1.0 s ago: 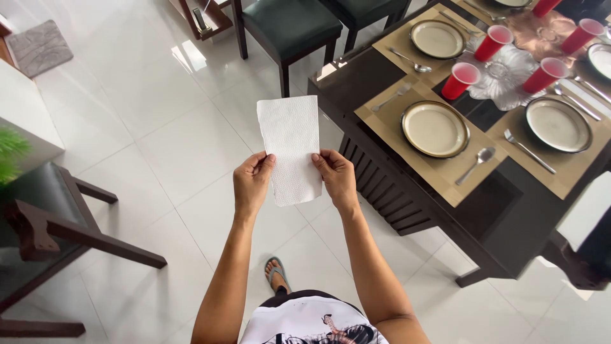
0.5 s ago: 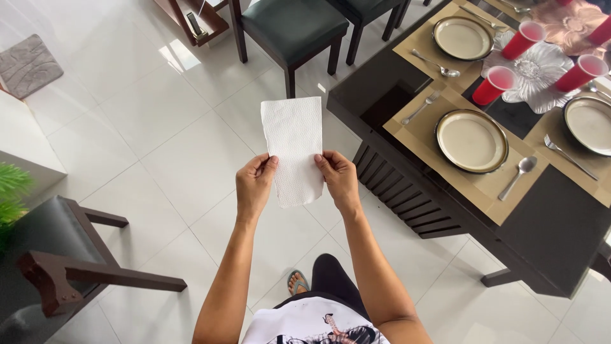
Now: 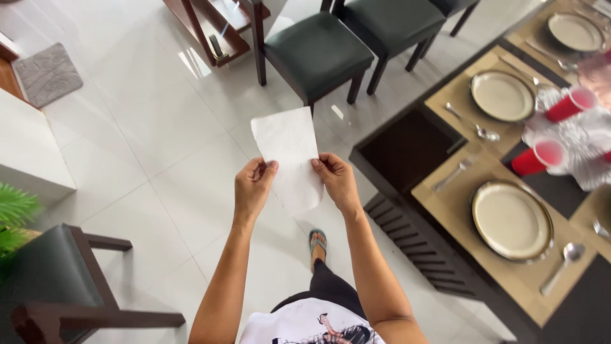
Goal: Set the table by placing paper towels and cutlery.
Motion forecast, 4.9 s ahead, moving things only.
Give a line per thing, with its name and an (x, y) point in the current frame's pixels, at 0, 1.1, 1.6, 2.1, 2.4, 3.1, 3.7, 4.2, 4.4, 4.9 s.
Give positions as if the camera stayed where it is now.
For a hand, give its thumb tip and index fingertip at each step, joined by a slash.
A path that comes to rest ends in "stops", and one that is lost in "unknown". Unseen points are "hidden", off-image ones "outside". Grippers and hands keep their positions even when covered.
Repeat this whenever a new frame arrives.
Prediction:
white paper towel: (289, 160) (330, 6) outside outside outside outside outside outside outside outside
left hand: (276, 163)/(277, 164) (315, 1)/(318, 4) outside outside outside outside outside outside outside outside
right hand: (315, 159)/(311, 159) (344, 13)/(342, 16) (357, 1)/(357, 5) outside outside outside outside outside outside outside

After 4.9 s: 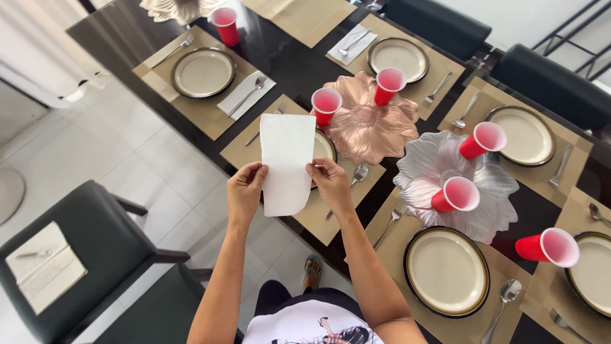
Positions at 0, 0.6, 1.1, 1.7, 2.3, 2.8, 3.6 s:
white paper towel: (287, 164) (330, 139) (343, 144) (365, 155) (367, 161) (368, 170) (373, 206)
left hand: (265, 167)/(266, 164) (310, 134)/(311, 133) (325, 133)/(328, 134) (347, 145)/(349, 146) (350, 150)/(353, 150) (350, 156)/(354, 160) (344, 194)/(340, 194)
right hand: (307, 165)/(306, 165) (347, 149)/(348, 149) (358, 154)/(360, 155) (380, 165)/(382, 167) (381, 171)/(382, 172) (381, 182)/(382, 184) (385, 215)/(386, 219)

